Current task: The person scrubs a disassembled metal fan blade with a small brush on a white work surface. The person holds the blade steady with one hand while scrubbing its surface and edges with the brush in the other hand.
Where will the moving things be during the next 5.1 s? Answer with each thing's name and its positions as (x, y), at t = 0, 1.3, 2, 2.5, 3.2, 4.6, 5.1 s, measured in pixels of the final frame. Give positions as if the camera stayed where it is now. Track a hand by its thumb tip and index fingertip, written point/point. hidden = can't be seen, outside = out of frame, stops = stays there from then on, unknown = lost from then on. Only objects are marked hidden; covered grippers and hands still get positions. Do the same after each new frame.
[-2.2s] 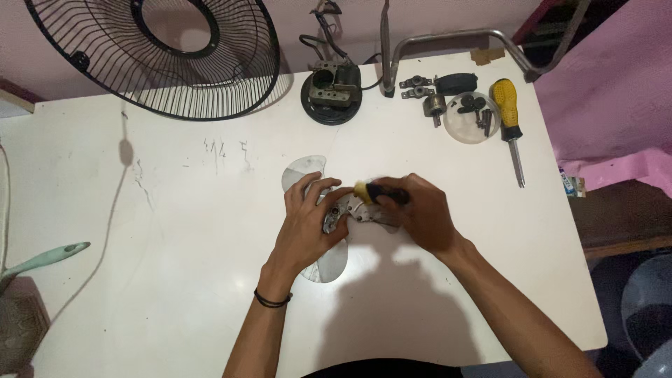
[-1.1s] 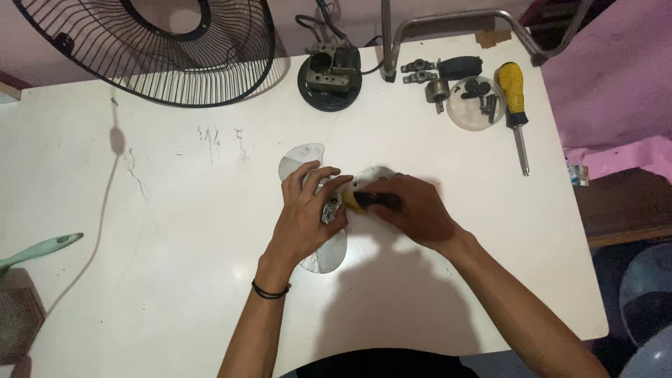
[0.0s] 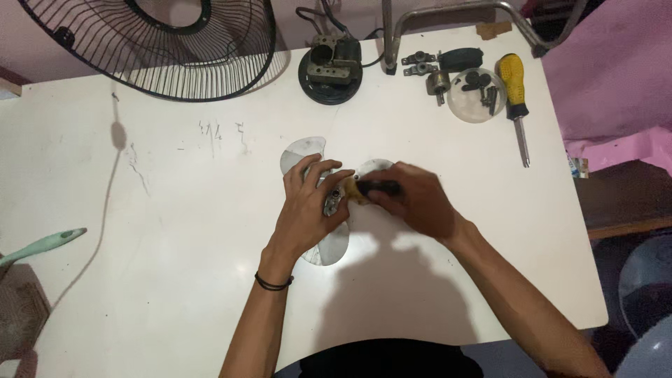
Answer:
small black brush with yellow bristles: (371, 188) (417, 184) (394, 193) (406, 184) (384, 184) (379, 189) (374, 194)
right hand: (373, 196)/(371, 177) (412, 177)/(409, 170) (396, 196)/(391, 182) (402, 177)/(398, 170) (386, 196)/(381, 174) (385, 191)/(383, 177) (380, 198)/(375, 184)

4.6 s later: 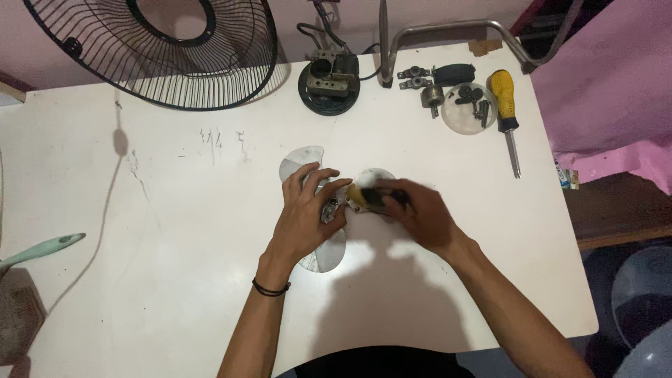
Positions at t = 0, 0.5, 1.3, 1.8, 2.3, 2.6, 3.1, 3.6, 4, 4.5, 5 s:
small black brush with yellow bristles: (376, 197) (372, 202) (382, 185) (372, 202) (383, 185) (394, 174) (403, 182) (399, 194) (384, 200) (363, 201) (367, 187)
right hand: (382, 199)/(380, 185) (378, 206)/(372, 192) (393, 187)/(387, 175) (380, 203)/(378, 188) (392, 185)/(388, 173) (402, 179)/(399, 165) (410, 180)/(410, 175) (408, 195)/(403, 190) (390, 204)/(386, 189) (362, 207)/(358, 186) (365, 193)/(360, 176)

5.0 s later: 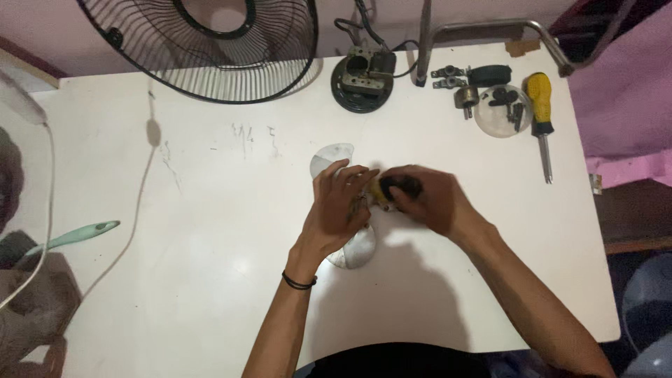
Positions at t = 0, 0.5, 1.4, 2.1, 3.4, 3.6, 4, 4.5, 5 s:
small black brush with yellow bristles: (394, 187) (390, 190) (394, 198) (400, 186) (414, 175) (428, 164) (424, 182) (421, 187) (396, 188)
right hand: (392, 193)/(387, 175) (387, 195)/(381, 177) (394, 203)/(389, 184) (400, 191)/(398, 174) (415, 169)/(411, 164) (428, 162)/(429, 152) (424, 175)/(421, 171) (420, 184)/(415, 178) (396, 195)/(393, 177)

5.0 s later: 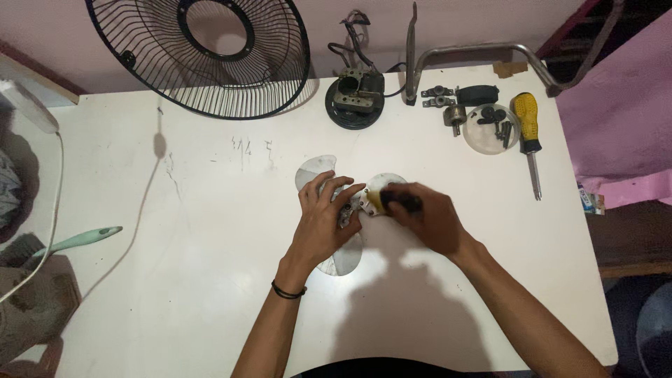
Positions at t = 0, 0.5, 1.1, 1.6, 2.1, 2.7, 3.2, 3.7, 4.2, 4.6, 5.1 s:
small black brush with yellow bristles: (392, 200) (391, 195) (378, 213) (375, 205) (383, 195) (411, 178) (412, 182) (420, 210) (412, 204) (403, 200) (395, 214)
right hand: (391, 207)/(389, 189) (387, 206)/(386, 188) (376, 219)/(373, 201) (374, 212)/(373, 194) (378, 200)/(377, 184) (410, 181)/(411, 166) (412, 184)/(411, 172) (414, 210)/(411, 205) (409, 201)/(404, 191) (402, 204)/(399, 186) (390, 219)/(390, 205)

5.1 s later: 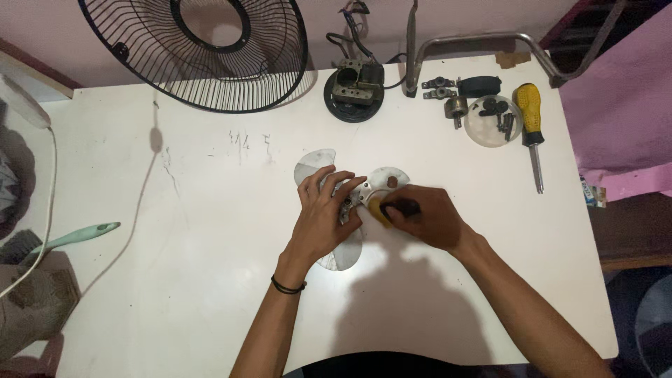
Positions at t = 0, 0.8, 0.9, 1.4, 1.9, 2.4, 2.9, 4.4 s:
small black brush with yellow bristles: (393, 209) (379, 209) (381, 197) (374, 204) (390, 183) (403, 179) (412, 189) (419, 180)
right hand: (388, 214)/(388, 200) (376, 220)/(375, 201) (377, 208)/(380, 187) (372, 217)/(367, 196) (387, 190)/(390, 173) (404, 176)/(405, 167) (407, 185)/(405, 179) (413, 181)/(416, 170)

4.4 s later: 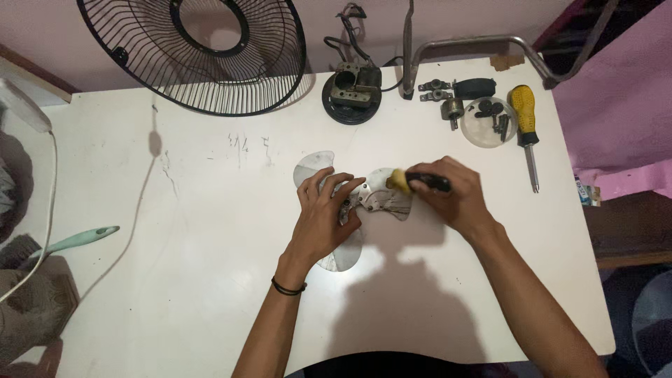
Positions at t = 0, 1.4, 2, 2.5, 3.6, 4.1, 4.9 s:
small black brush with yellow bristles: (417, 182) (389, 180) (391, 185) (395, 186) (391, 189) (396, 181) (417, 168)
right hand: (411, 183)/(413, 172) (399, 194)/(395, 179) (401, 195)/(400, 183) (407, 179)/(405, 174) (399, 185)/(397, 180) (407, 178)/(404, 174) (425, 168)/(426, 160)

